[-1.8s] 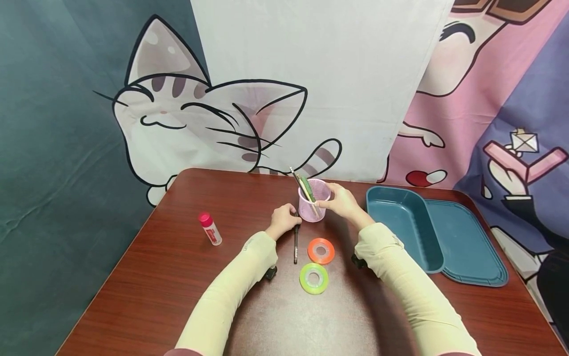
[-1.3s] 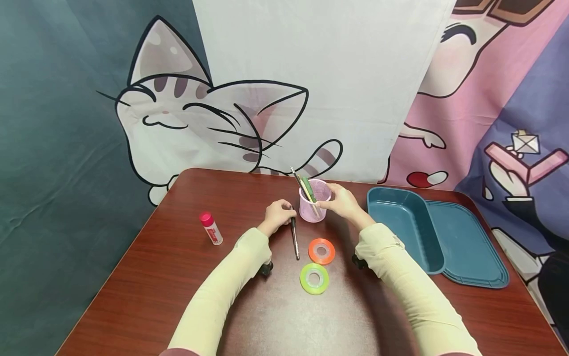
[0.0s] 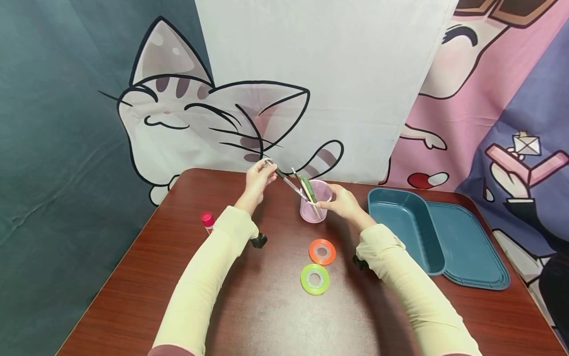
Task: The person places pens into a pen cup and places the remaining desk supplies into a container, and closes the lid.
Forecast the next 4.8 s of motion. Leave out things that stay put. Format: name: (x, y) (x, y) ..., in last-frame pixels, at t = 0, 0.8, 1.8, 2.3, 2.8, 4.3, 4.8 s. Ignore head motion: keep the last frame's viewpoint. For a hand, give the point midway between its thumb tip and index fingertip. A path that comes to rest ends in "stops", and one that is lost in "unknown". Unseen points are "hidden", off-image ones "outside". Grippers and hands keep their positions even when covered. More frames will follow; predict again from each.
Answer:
black pen: (288, 181) (296, 178) (303, 191) stops
left hand: (274, 163) (284, 162) (297, 175) (302, 182) (299, 186) (301, 216) (304, 221)
right hand: (320, 195) (321, 195) (321, 195) (321, 195) (320, 195) (405, 201) (428, 209)

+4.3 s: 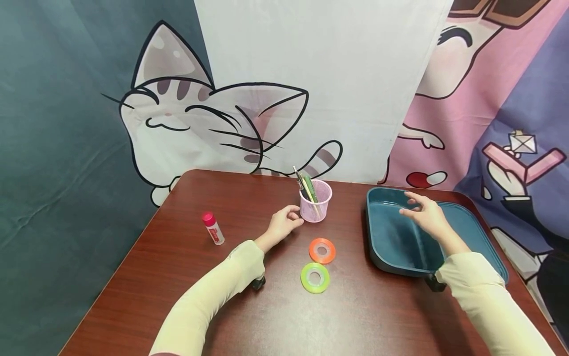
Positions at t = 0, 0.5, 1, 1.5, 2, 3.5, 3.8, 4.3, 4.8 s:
orange tape roll: (322, 251) (322, 251) (322, 251) (322, 251) (322, 251) (327, 249) (328, 249) (329, 250) (334, 242)
left hand: (301, 215) (303, 221) (306, 226) (314, 231) (320, 238) (326, 250) (327, 252) (327, 253) (331, 247)
right hand: (403, 200) (426, 207) (434, 222) stops

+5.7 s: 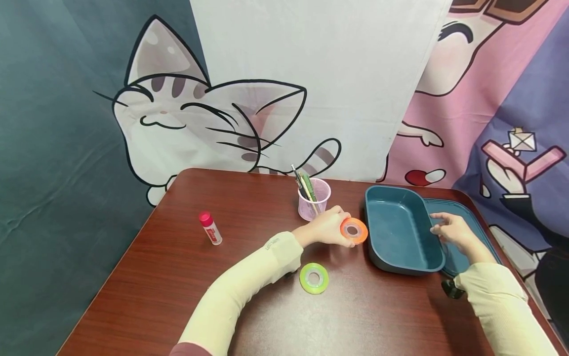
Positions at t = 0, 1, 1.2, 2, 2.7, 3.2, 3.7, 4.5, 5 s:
orange tape roll: (353, 231) (380, 230) (385, 232) (393, 240) (390, 243) stops
left hand: (352, 234) (380, 230) (385, 232) (393, 241) (391, 244) (395, 238) (387, 231) (354, 241) (334, 262)

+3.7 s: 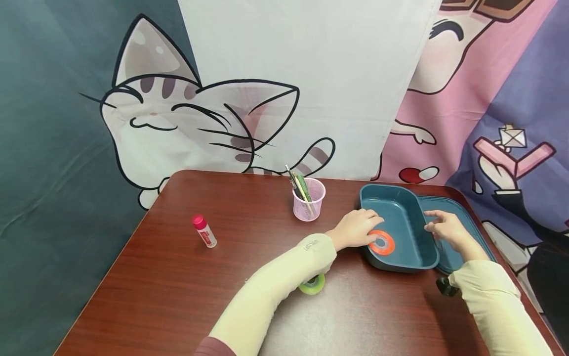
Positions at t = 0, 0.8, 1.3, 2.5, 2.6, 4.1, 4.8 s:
green tape roll: (311, 282) (311, 282) (311, 282) (310, 279) (310, 279) (341, 240) (359, 223)
left hand: (381, 229) (349, 240) (330, 262) (311, 284) (311, 284) (342, 242) (360, 224)

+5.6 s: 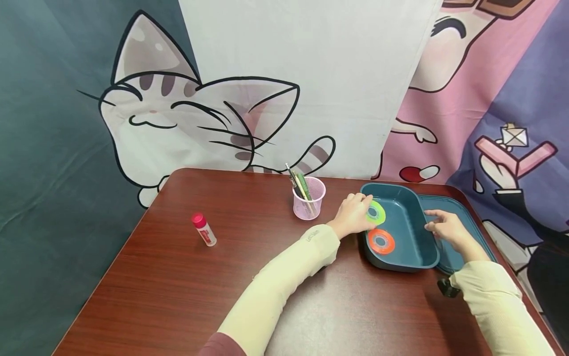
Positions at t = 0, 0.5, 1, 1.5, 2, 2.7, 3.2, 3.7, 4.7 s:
left hand: (374, 211) (380, 215) (378, 216) (378, 217) (377, 215) (381, 205) (372, 202) (339, 197) (255, 194)

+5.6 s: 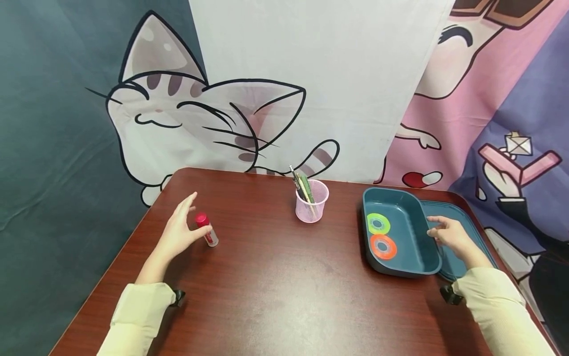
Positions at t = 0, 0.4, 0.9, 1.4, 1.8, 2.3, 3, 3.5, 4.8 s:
glue stick with red cap: (207, 230) (207, 230) (207, 230) (214, 223) (235, 214) (259, 202) (296, 197) (317, 194) (372, 209)
left hand: (201, 211) (202, 220) (205, 229) (213, 226) (233, 217) (259, 205) (298, 199) (319, 196) (375, 208)

